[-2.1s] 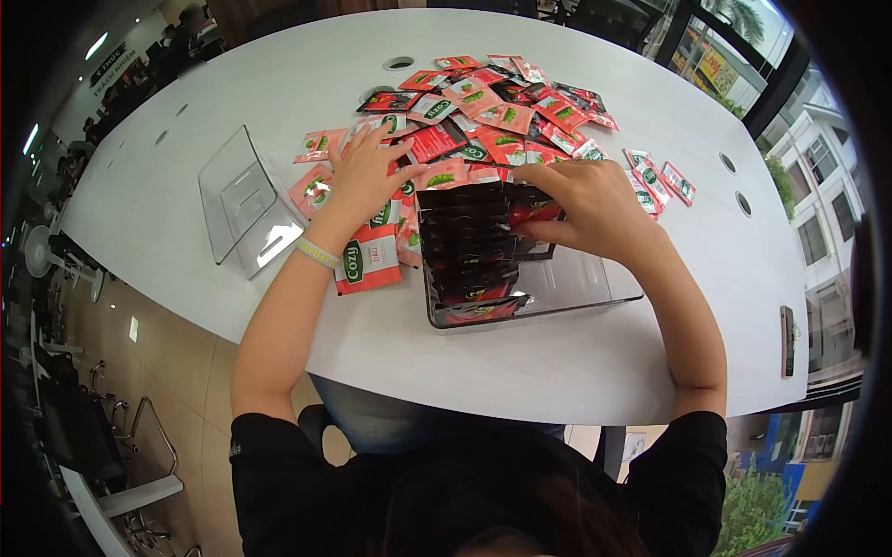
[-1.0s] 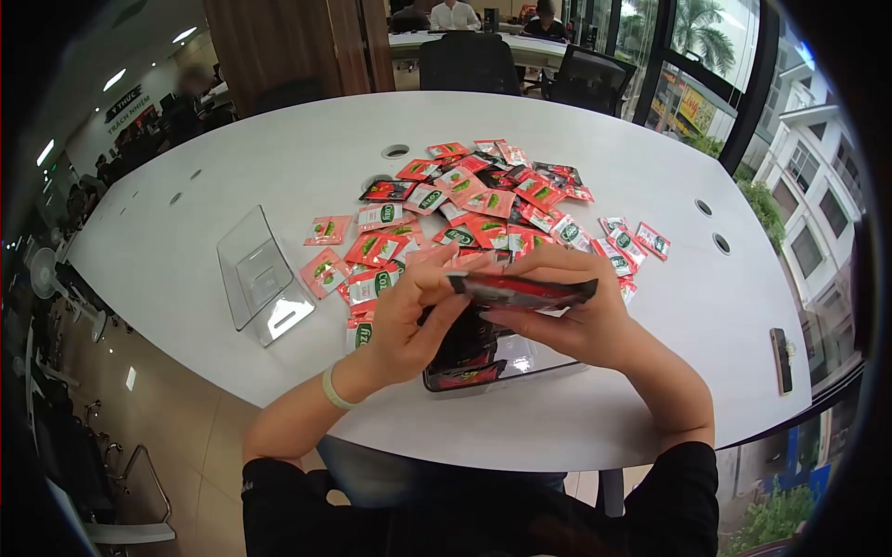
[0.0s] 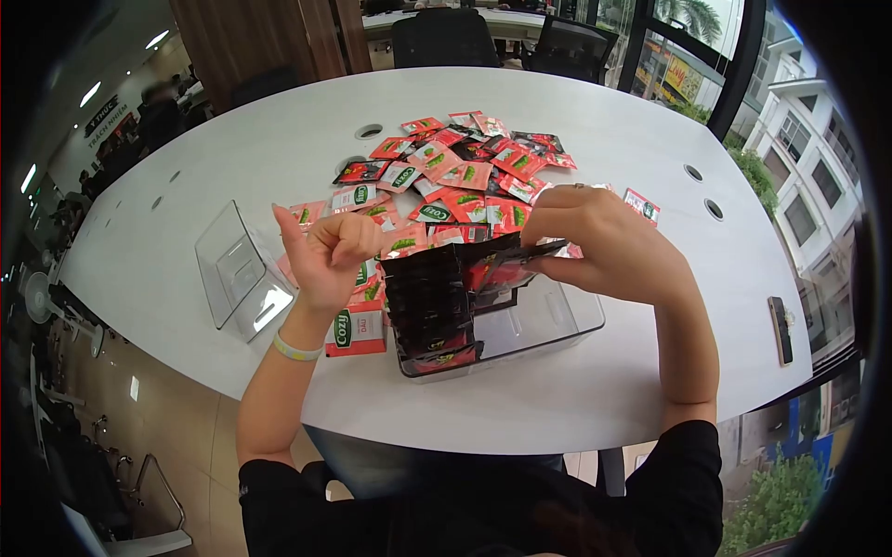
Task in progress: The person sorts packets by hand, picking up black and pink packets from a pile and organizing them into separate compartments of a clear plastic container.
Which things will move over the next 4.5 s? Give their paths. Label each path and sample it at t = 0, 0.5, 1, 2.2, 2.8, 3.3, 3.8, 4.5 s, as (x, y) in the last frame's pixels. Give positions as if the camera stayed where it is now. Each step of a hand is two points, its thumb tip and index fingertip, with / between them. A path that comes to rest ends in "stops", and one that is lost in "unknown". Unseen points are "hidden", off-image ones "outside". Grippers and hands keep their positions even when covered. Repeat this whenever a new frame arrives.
black and red coffee packet: (513, 267) (488, 281) (484, 280) (498, 292) (498, 292) (498, 292) (498, 292) hidden
black and red coffee packet: (361, 171) (361, 171) (361, 171) (375, 170) (448, 87) (495, 199) (545, 232) (508, 290)
left hand: (267, 210)/(330, 256) (264, 208)/(330, 254) (269, 200)/(330, 251) (383, 177)/(368, 172) (423, 129)/(427, 109) (503, 270)/(527, 259) (472, 265)/(468, 247) (439, 214)/(451, 230)
right hand: (540, 271)/(539, 252) (506, 268)/(500, 236) (505, 294)/(461, 226) (515, 307)/(467, 227) (568, 171)/(546, 157) (546, 184)/(523, 151) (561, 261)/(545, 229) (500, 308)/(522, 293)

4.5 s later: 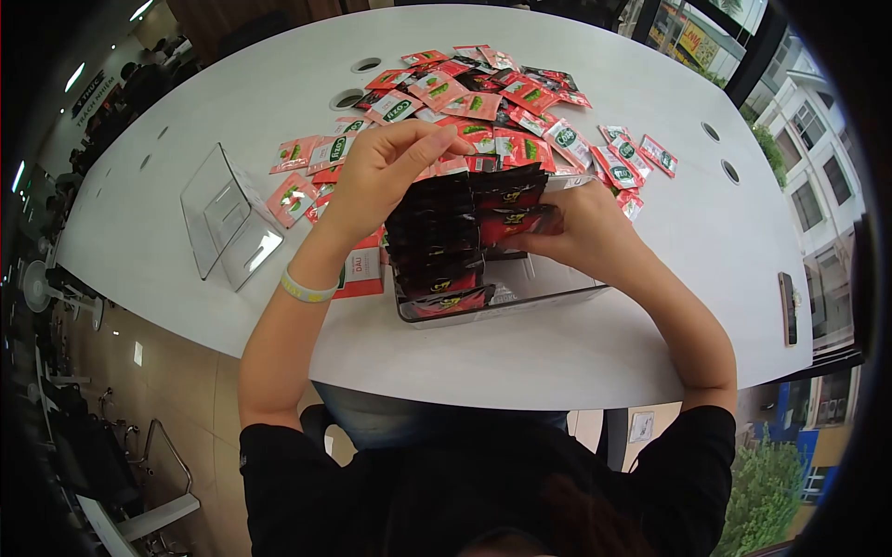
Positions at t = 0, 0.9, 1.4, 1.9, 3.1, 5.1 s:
left hand: (444, 134)/(457, 154) (357, 152)/(344, 152) (389, 143)/(381, 130) (465, 62)/(439, 46) (464, 88)/(459, 74) (486, 96)/(476, 81)
right hand: (512, 246)/(536, 231) (503, 224)/(552, 214) (519, 242)/(570, 186) (506, 79)/(521, 73) (574, 146)/(554, 108) (559, 124)/(558, 105)

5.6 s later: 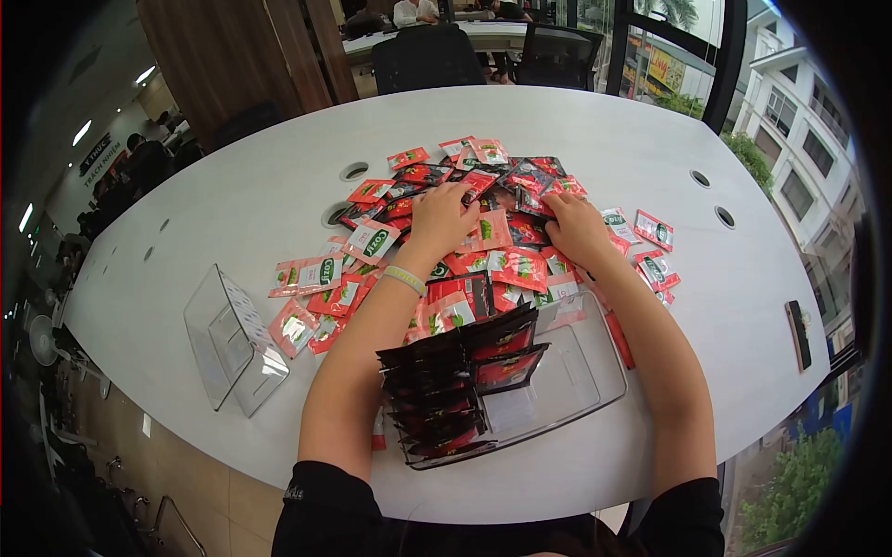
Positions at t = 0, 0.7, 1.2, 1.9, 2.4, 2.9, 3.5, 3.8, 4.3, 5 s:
black and red coffee packet: (534, 203) (558, 178) (601, 350) (509, 369) (509, 365) (514, 379) stops
left hand: (475, 205)/(465, 187) (467, 167)/(473, 165) (498, 281)/(507, 263) (521, 394)/(504, 294) (491, 388)/(486, 319) (488, 386)/(502, 319) stops
right hand: (551, 222)/(547, 199) (563, 198)/(569, 180) (621, 345)/(605, 314) (524, 369)/(505, 309) (514, 373)/(502, 311) (529, 314)/(541, 268) (520, 244)/(536, 205) (511, 234)/(550, 226) (513, 235)/(547, 205) (511, 230)/(537, 204)

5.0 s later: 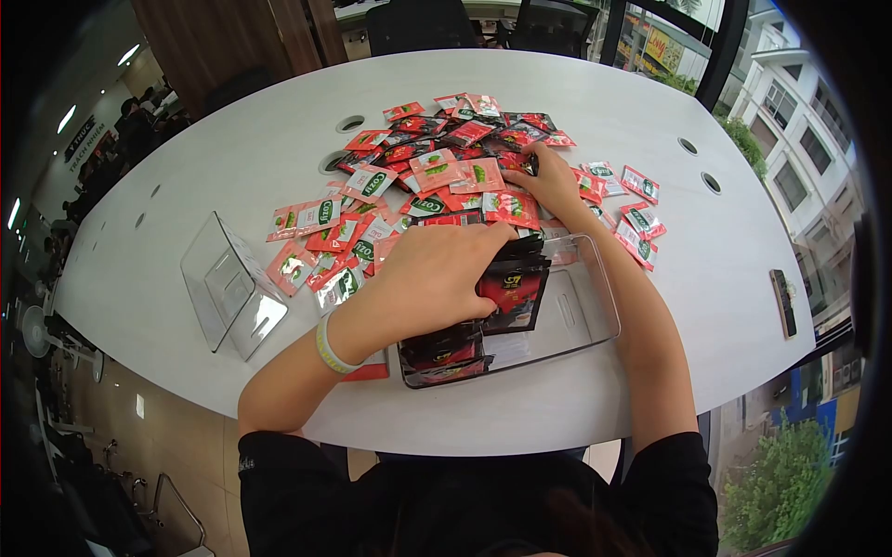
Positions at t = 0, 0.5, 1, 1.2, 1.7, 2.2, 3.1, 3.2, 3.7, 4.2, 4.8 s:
black and red coffee packet: (516, 163) (517, 163) (517, 164) (519, 164) (568, 119) (529, 303) (514, 308) stops
pile of pink and black packets: (460, 181) (460, 181) (460, 181) (460, 181) (460, 181) (460, 181) (460, 181) (457, 186) (455, 209) (457, 207) (479, 220)
left hand: (489, 304)/(503, 237) (489, 301)/(500, 239) (487, 302)/(499, 239) (486, 303)/(498, 242) (487, 300)/(504, 235) (486, 303)/(506, 238) (498, 307)/(513, 239) (496, 306)/(511, 241) (464, 147)/(445, 130) (433, 150)/(415, 128) (465, 188)/(473, 172)
right hand: (504, 173)/(529, 152) (504, 173)/(526, 155) (505, 173)/(525, 151) (506, 173)/(524, 152) (572, 128)/(586, 84) (544, 306)/(555, 277) (511, 121)/(527, 112) (492, 115)/(503, 93) (465, 133)/(465, 132) (456, 139)/(454, 118) (541, 159)/(545, 168)

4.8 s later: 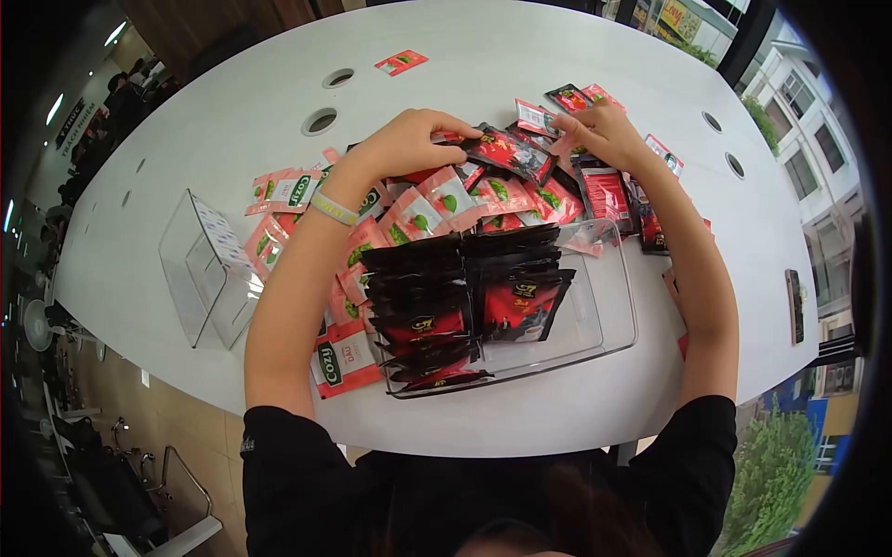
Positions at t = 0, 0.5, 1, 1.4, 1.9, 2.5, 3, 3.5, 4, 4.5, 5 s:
black and red coffee packet: (510, 152) (510, 152) (540, 168) (616, 163) (573, 354) (506, 316) (497, 326) (496, 328) (500, 329) (516, 321) (516, 321)
pile of pink and black packets: (481, 195) (471, 178) stops
left hand: (465, 152)/(475, 133) (494, 148)/(473, 141) (496, 147)/(478, 138) (521, 153)/(507, 124) (526, 401)/(533, 383) (532, 368)/(544, 346) (530, 374)/(546, 347) (544, 382)/(579, 354) (533, 376)/(602, 354) (544, 375)/(590, 335) (527, 366)/(589, 333)
right hand: (556, 121)/(559, 130) (562, 123)/(558, 112) (528, 176)/(513, 133) (580, 117)/(575, 85) (603, 296)/(565, 276) (554, 313)/(579, 301) (553, 313)/(565, 314) (546, 299)/(559, 298) (538, 304)/(551, 290) (528, 182)/(549, 170) (501, 170)/(504, 133)

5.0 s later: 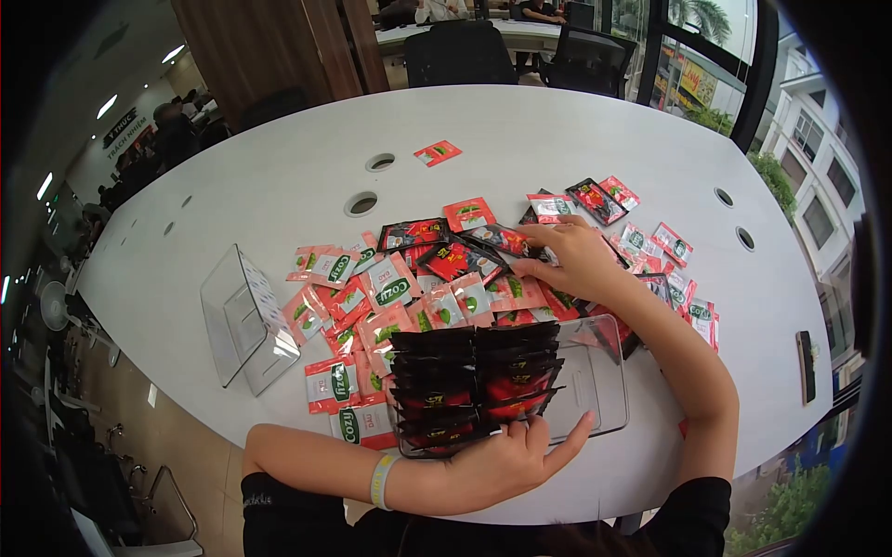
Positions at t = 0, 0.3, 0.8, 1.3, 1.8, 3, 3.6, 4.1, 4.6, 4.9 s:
black and red coffee packet: (502, 240) (521, 240) (523, 245) (542, 248) (556, 184) (514, 380) (500, 386) (510, 382) (504, 379) (516, 381)
left hand: (527, 443)/(584, 416) (523, 442)/(583, 416) (538, 451)/(573, 419) (525, 440)/(574, 413) (522, 424)/(569, 394) (530, 421)/(567, 392) (532, 421)/(539, 406) (531, 419)/(557, 395) (529, 416)/(550, 398) (519, 416)/(565, 387)
right hand: (518, 269)/(523, 235) (528, 260)/(544, 232) (540, 269)/(539, 240) (555, 281)/(556, 246) (573, 212)/(573, 177) (561, 382)/(567, 364) (538, 396)/(553, 387) (562, 381)/(571, 376) (555, 390)/(571, 385) (580, 280)/(602, 269)

